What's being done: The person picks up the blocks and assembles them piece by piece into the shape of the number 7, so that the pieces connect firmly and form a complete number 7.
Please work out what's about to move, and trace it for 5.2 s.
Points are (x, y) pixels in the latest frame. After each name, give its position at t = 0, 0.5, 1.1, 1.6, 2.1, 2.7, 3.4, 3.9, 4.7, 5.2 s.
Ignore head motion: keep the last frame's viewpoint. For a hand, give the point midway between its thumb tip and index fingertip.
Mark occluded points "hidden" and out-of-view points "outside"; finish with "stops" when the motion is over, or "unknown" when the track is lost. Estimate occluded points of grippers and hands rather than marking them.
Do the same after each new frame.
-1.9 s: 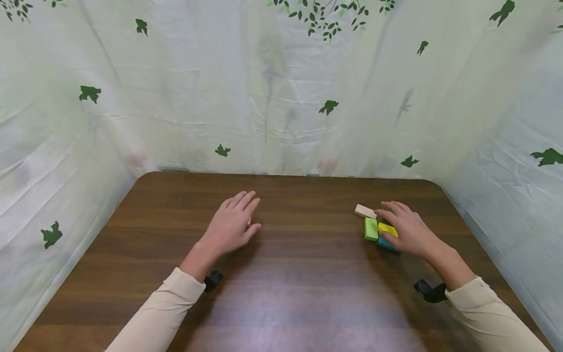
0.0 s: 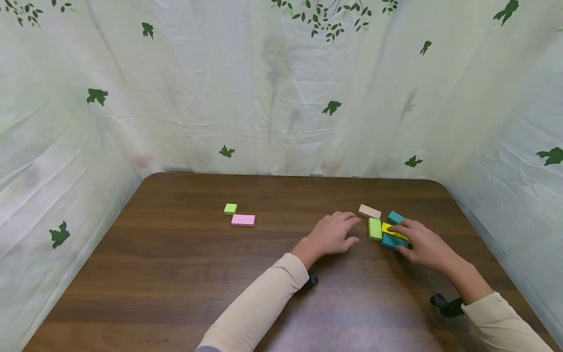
lime green rectangular block: (375, 229) (375, 229) (376, 230) (374, 232) (372, 234) (371, 235) (362, 233) (343, 229) (311, 254) (291, 268)
left hand: (351, 229) (363, 233) (368, 237) (367, 238) (366, 233) (365, 235) (354, 233) (336, 232) (303, 258) (284, 272)

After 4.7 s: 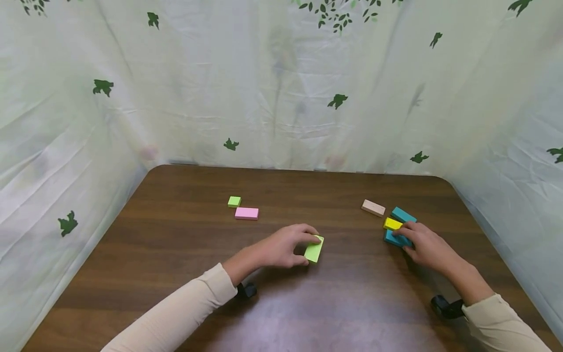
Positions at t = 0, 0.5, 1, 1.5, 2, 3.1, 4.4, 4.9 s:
lime green rectangular block: (314, 248) (294, 262) (295, 270) stops
teal rectangular block: (397, 239) (397, 239) (397, 239) (394, 239) (393, 238) (391, 240) (388, 240) (384, 231)
left hand: (306, 252) (287, 266) (287, 273) stops
right hand: (389, 243) (388, 242) (388, 242) (386, 242) (385, 241) (380, 242) (375, 238) (372, 231)

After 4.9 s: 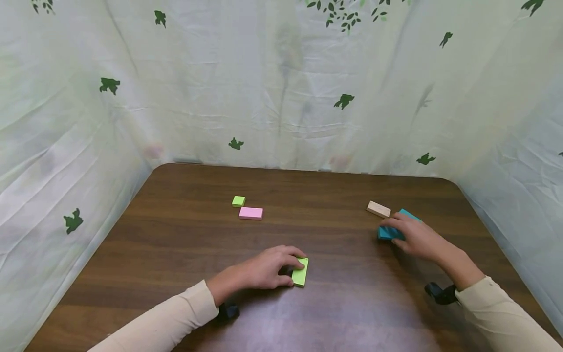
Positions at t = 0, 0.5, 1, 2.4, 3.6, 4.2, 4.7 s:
teal rectangular block: (391, 233) (380, 226) (362, 223) (322, 237) (314, 243) (312, 246) (311, 248)
right hand: (377, 233) (367, 226) (351, 222) (312, 236) (305, 241) (303, 245) (303, 245)

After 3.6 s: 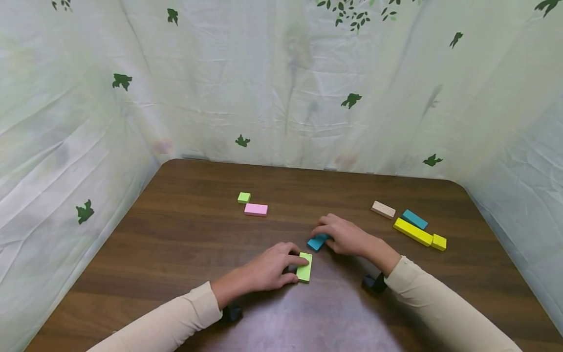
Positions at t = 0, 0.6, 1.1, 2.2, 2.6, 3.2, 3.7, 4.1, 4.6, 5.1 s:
left hand: (296, 271) (296, 269) (296, 269) (295, 268) (295, 267) (297, 268) (301, 260) stops

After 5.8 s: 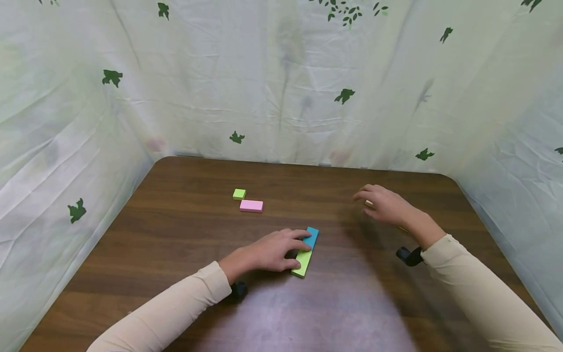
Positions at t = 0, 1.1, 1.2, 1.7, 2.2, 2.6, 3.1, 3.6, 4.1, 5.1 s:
natural wood rectangular block: (370, 203) (370, 203) (370, 203) (370, 203) (374, 203) (374, 203) (374, 203) (370, 201) (358, 202) (337, 205)
right hand: (349, 206) (365, 198) (365, 198) (363, 199) (363, 200) (363, 200) (363, 200) (359, 198) (348, 198) (327, 204)

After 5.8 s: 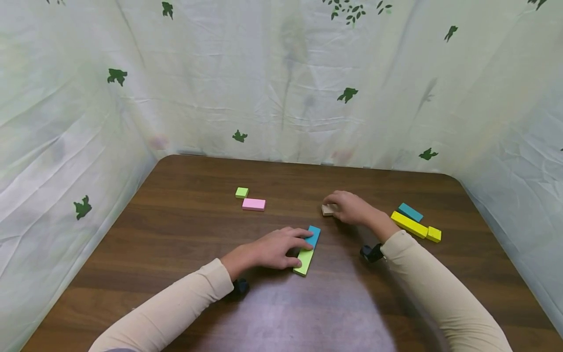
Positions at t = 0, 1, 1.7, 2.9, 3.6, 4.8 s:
natural wood rectangular block: (329, 210) (323, 219) (324, 220) (318, 221) stops
right hand: (319, 208) (314, 218) (318, 217) (311, 216) stops

